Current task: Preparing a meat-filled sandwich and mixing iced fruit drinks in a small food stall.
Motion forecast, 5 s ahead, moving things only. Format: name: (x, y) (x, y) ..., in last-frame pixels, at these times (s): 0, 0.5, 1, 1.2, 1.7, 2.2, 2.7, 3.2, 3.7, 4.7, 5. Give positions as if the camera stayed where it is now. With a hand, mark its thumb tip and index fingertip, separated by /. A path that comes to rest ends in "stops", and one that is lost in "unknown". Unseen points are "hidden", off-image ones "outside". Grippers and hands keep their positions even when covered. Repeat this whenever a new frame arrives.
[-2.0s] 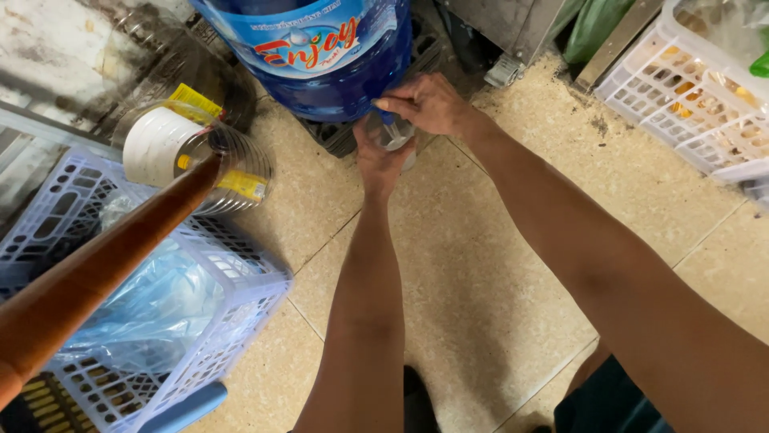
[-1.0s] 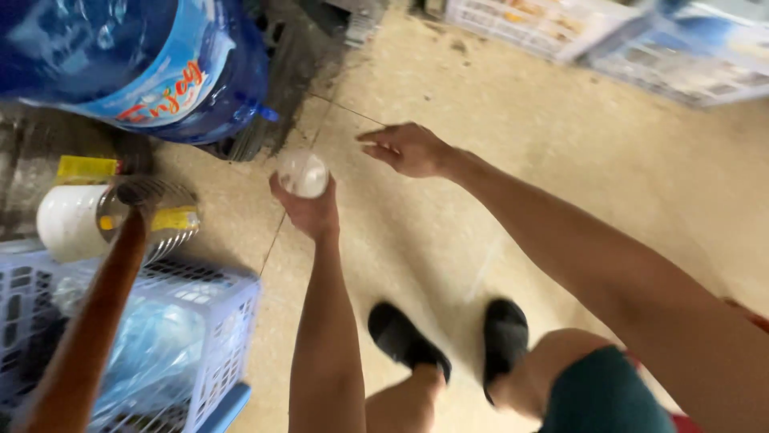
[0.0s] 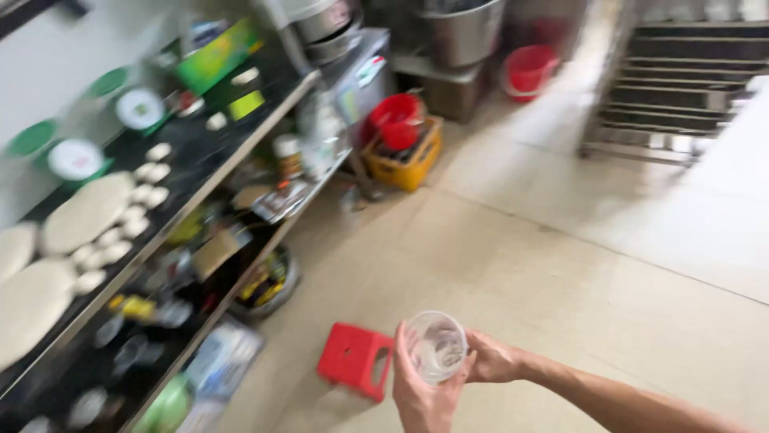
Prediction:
clear plastic cup: (435, 346) outside outside outside outside outside outside outside outside outside outside
left hand: (473, 363)/(403, 327) (679, 218)/(666, 197) outside outside outside outside outside outside outside outside outside
right hand: (451, 381)/(433, 337) outside outside outside outside outside outside outside outside outside outside

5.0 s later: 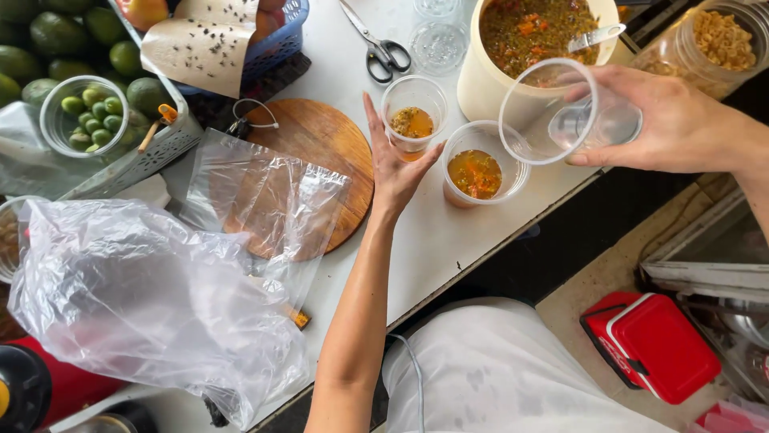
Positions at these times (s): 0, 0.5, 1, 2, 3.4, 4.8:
clear plastic cup: (567, 114) (572, 142) (557, 135) (566, 128) hidden (584, 117)
wooden-handled knife: (296, 318) (296, 318) (296, 318) (296, 318) hidden (278, 377)
small green lime: hidden hidden hidden hidden (27, 389) (156, 313)
left hand: (445, 150)/(368, 96) (489, 222)/(438, 159) (499, 204)/(452, 148) (67, 107)/(91, 94) outside (134, 329)/(131, 304)
right hand: (588, 159)/(574, 90) (593, 174)/(578, 106) (566, 193)/(564, 114) (557, 155)/(544, 132) unknown

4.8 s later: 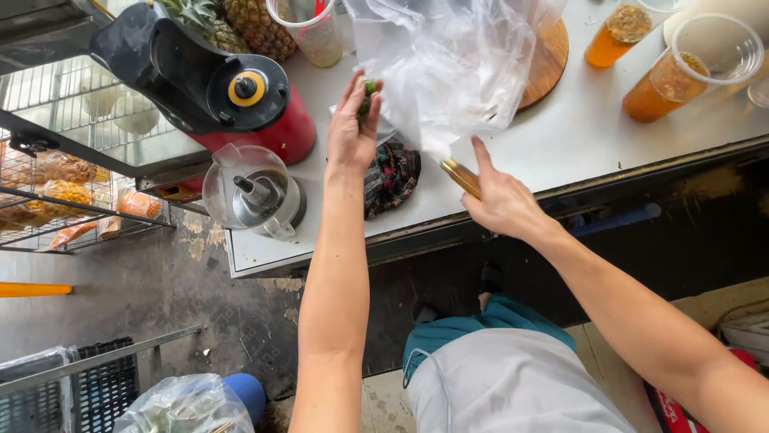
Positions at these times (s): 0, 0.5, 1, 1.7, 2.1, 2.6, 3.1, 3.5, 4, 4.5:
wooden-handled knife: (454, 170) (518, 157) (654, 81) (574, 74) (582, 70) (596, 66) (590, 85) (564, 77) (573, 77) (579, 75)
crumpled translucent white plastic bag: (451, 66) (451, 66) (363, 61) (402, 33) stops
small green lime: (371, 87) (375, 151) (407, 78) (490, 60) (546, 49) (555, 45) (529, 46) (527, 41) stops
small green lime: (363, 106) hidden hidden hidden hidden hidden (515, 41) (513, 61) (538, 50) (545, 43)
small green lime: hidden hidden hidden hidden hidden hidden (491, 58) (487, 101) hidden hidden
left hand: (358, 87)/(358, 71) (373, 160)/(366, 140) (406, 81)/(405, 81) (524, 71)/(518, 58) (529, 65)/(523, 53) (537, 62)/(530, 50) (524, 60)/(515, 54) (496, 71)/(489, 66) (514, 72)/(505, 61) (519, 64)/(511, 53)
right hand: (466, 195)/(475, 139) (594, 234)/(566, 204) (670, 155)/(681, 97) (605, 120)/(594, 97) (617, 121)/(600, 99) (631, 115)/(611, 93) (606, 104)/(589, 94) (589, 115)/(575, 100) (612, 124)/(590, 104) (625, 126)/(598, 108)

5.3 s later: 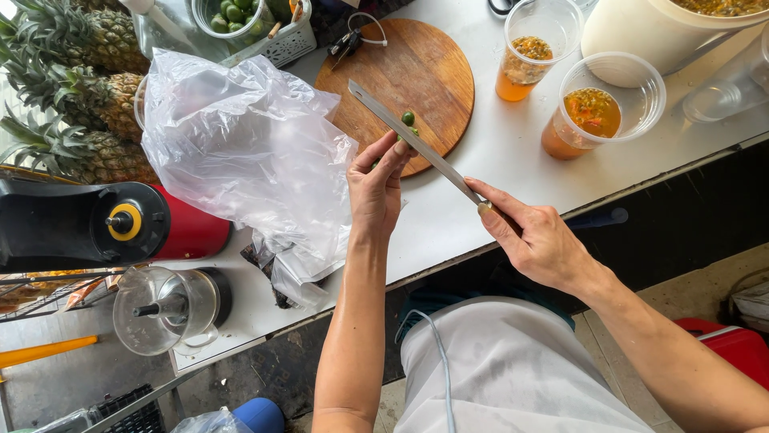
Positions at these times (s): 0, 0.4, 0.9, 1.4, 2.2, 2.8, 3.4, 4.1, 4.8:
wooden-handled knife: (435, 160) (469, 168) (463, 162) (457, 158) (457, 169) (447, 166) (433, 95) stops
crumpled translucent white plastic bag: (246, 159) (246, 159) (246, 159) (246, 159) (246, 159) (246, 159) (246, 159) (246, 159) (262, 165)
small green lime: (412, 132) (407, 138) (376, 109) stops
small green lime: hidden hidden hidden (417, 137) (427, 133) (422, 139) (442, 119) outside (623, 63)
left hand: (403, 148)/(394, 132) (406, 142)/(396, 129) (380, 149)/(379, 139) (414, 145)/(403, 124) (416, 148)/(407, 133) (415, 156)/(405, 141) (440, 122)/(438, 121) outside (317, 124)/(257, 104)
right hand: (485, 214)/(464, 184) (480, 182)/(465, 168) (496, 207)/(484, 192) (502, 216)/(486, 187) (506, 228)/(488, 196) (491, 215)/(474, 186) (443, 149)/(443, 108) outside (629, 82)/(616, 52)

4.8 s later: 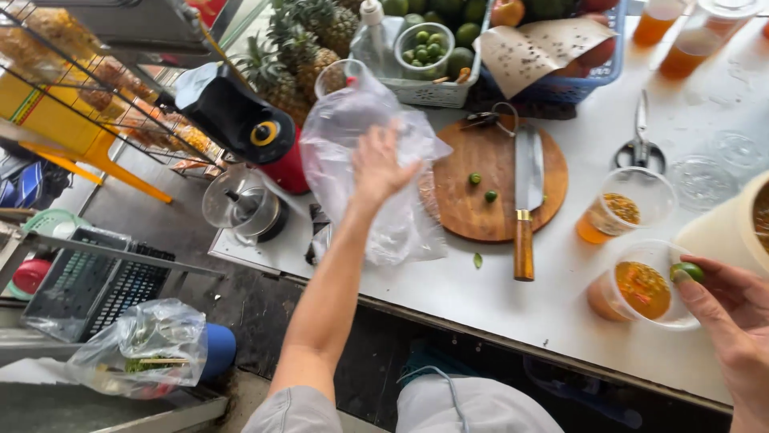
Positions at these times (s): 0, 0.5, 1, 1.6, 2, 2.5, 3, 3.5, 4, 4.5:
crumpled translucent white plastic bag: (367, 162) (384, 173) (388, 158) (374, 165) (364, 170) stops
small green lime: (686, 273) (524, 234) (659, 292) outside outside outside (515, 279) (518, 246) (651, 178) (636, 183)
small red strainer: (350, 82) (350, 82) (350, 82) (350, 82) (350, 82) (350, 82) (343, 72) (335, 61) (619, 181) (616, 195)
left hand: (422, 162)/(393, 123) (434, 201)/(445, 172) (439, 189)/(440, 174) outside outside (677, 99)/(663, 110) (348, 84)/(343, 81) (325, 10)/(310, 33) (554, 166)/(548, 185) (580, 192)/(568, 217)
right hand: (682, 290)/(686, 261) (540, 257)/(547, 226) (668, 307)/(683, 283) outside outside outside (526, 292)/(515, 269) (532, 268)/(537, 246) (654, 193)/(666, 174) (629, 188)/(646, 188)

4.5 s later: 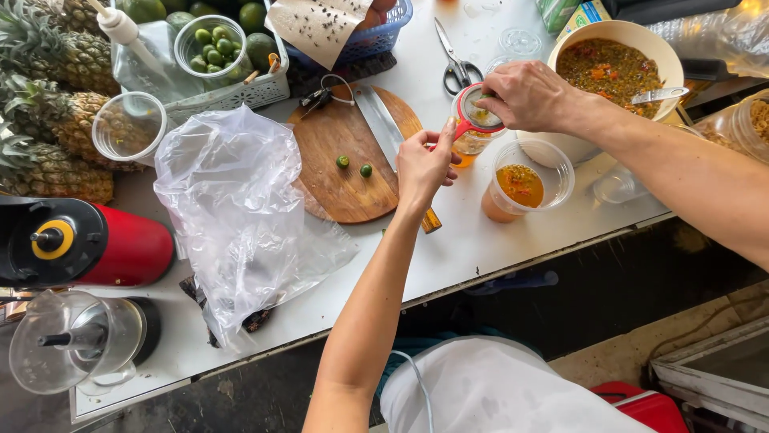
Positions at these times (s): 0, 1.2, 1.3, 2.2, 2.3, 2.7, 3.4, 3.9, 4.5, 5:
small green lime: (365, 171) (365, 171) (365, 171) (364, 166) (364, 165) (451, 91) (538, 156) (534, 162) (542, 162) hidden
small green lime: (488, 93) hidden hidden hidden hidden hidden (470, 124) stops
small red strainer: (478, 111) (478, 109) (480, 105) (487, 99) (489, 96) (480, 108) (525, 171) stops
left hand: (452, 122)/(451, 149) (454, 124)/(459, 148) (453, 123)/(459, 147) (464, 140)/(464, 152) (468, 138)/(464, 151) (456, 128)/(466, 149) (500, 190)/(502, 212) stops
right hand: (482, 100)/(493, 93) (495, 111)/(525, 122) (502, 110)/(531, 125) (370, 164)/(373, 154) (375, 170)/(374, 161) (459, 98)/(464, 92) (535, 167)/(545, 160) (533, 171)/(547, 165) (538, 160)/(556, 173) (534, 152)/(557, 171)

